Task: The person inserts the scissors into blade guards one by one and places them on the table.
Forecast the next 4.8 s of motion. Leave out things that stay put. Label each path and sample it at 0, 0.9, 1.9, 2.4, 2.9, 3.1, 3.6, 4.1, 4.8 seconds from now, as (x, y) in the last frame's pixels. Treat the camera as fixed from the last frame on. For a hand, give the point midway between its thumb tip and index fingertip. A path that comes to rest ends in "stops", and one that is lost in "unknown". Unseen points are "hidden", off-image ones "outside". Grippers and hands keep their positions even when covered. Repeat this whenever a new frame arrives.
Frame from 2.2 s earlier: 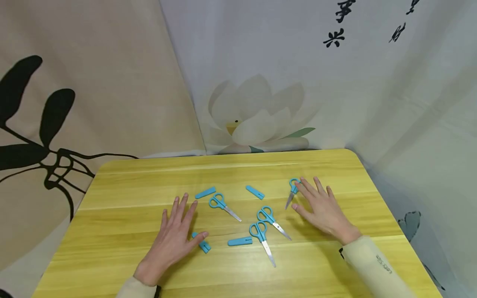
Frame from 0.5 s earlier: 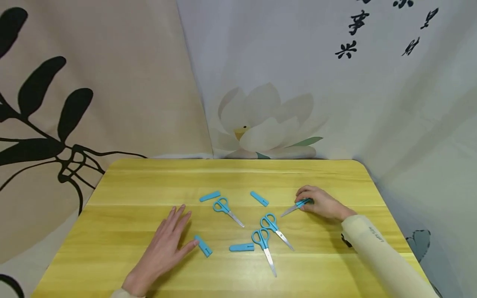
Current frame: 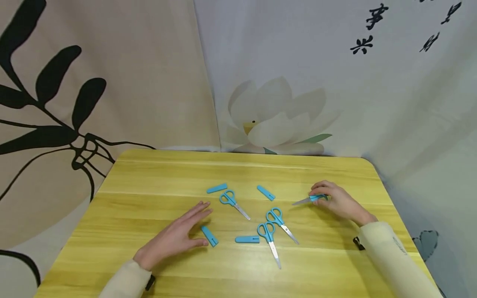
blue-handled scissors: (312, 199) (318, 206) (312, 209) (302, 211) (293, 214) (289, 216) (279, 218) (275, 220) (272, 221)
blue blade guard: (209, 236) (210, 236) (212, 231) (218, 220) (223, 219) (225, 218) (231, 219) (235, 219) (238, 220)
left hand: (206, 226) (213, 236) (214, 233) (220, 221) (224, 220) (226, 220) (231, 220) (236, 220) (239, 221)
right hand: (307, 200) (313, 206) (307, 210) (298, 212) (289, 216) (284, 218) (276, 221) (273, 222) (270, 223)

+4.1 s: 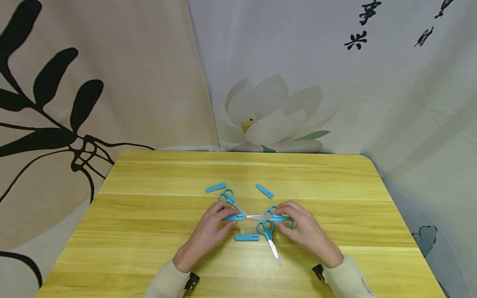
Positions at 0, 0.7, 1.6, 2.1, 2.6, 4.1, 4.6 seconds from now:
blue blade guard: (233, 218) (236, 218) (241, 218) (244, 219) stops
left hand: (234, 218) (237, 219) (242, 219) (245, 220) stops
right hand: (271, 220) (268, 220) (267, 221) (264, 221) (262, 222) stops

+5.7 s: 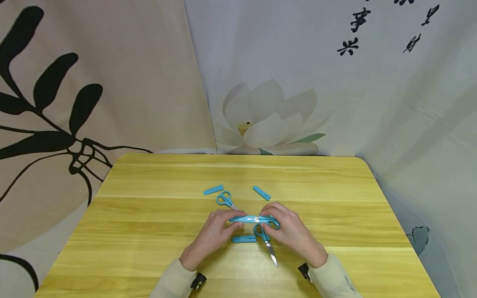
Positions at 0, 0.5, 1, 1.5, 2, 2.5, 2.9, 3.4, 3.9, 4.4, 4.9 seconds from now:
blue-handled scissors: (260, 219) (261, 219) (261, 220) (261, 220) (259, 222) (248, 223) (222, 216) (199, 208) (187, 205) (183, 202) (183, 203)
blue blade guard: (242, 219) (243, 219) (243, 220) (246, 219) (245, 221) (234, 222) (207, 215) (185, 206) (174, 204) stops
left hand: (241, 220) (243, 220) (244, 221) (246, 220) (246, 223) (232, 223) (207, 216) (186, 207) (174, 204) stops
right hand: (256, 222) (256, 222) (255, 222) (255, 221) (255, 223) (258, 218) (268, 215) (275, 215) stops

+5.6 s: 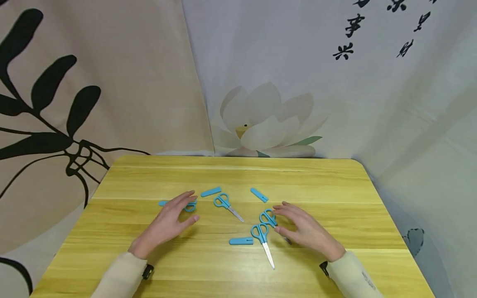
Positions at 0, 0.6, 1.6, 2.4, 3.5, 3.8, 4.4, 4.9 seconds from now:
blue-handled scissors: (271, 222) (271, 222) (280, 226) (282, 224) (291, 221) stops
left hand: (194, 206) (211, 222) (213, 226) (224, 226) (240, 233) (242, 237) (242, 240) (243, 245)
right hand: (270, 220) (261, 224) (269, 225) (274, 225) (284, 222) stops

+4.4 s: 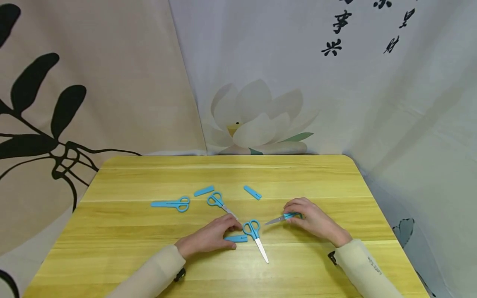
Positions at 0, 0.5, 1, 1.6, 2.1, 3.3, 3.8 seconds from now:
blue-handled scissors: (285, 217) (284, 217) (285, 218) (281, 219) (273, 218) (262, 220) (261, 221)
blue blade guard: (236, 238) (237, 240) (238, 241) (236, 232) (229, 224) stops
left hand: (236, 238) (236, 243) (236, 243) (235, 235) (228, 226) (225, 222) (225, 222)
right hand: (281, 219) (280, 219) (280, 219) (277, 220) (269, 220) (259, 222) (258, 223)

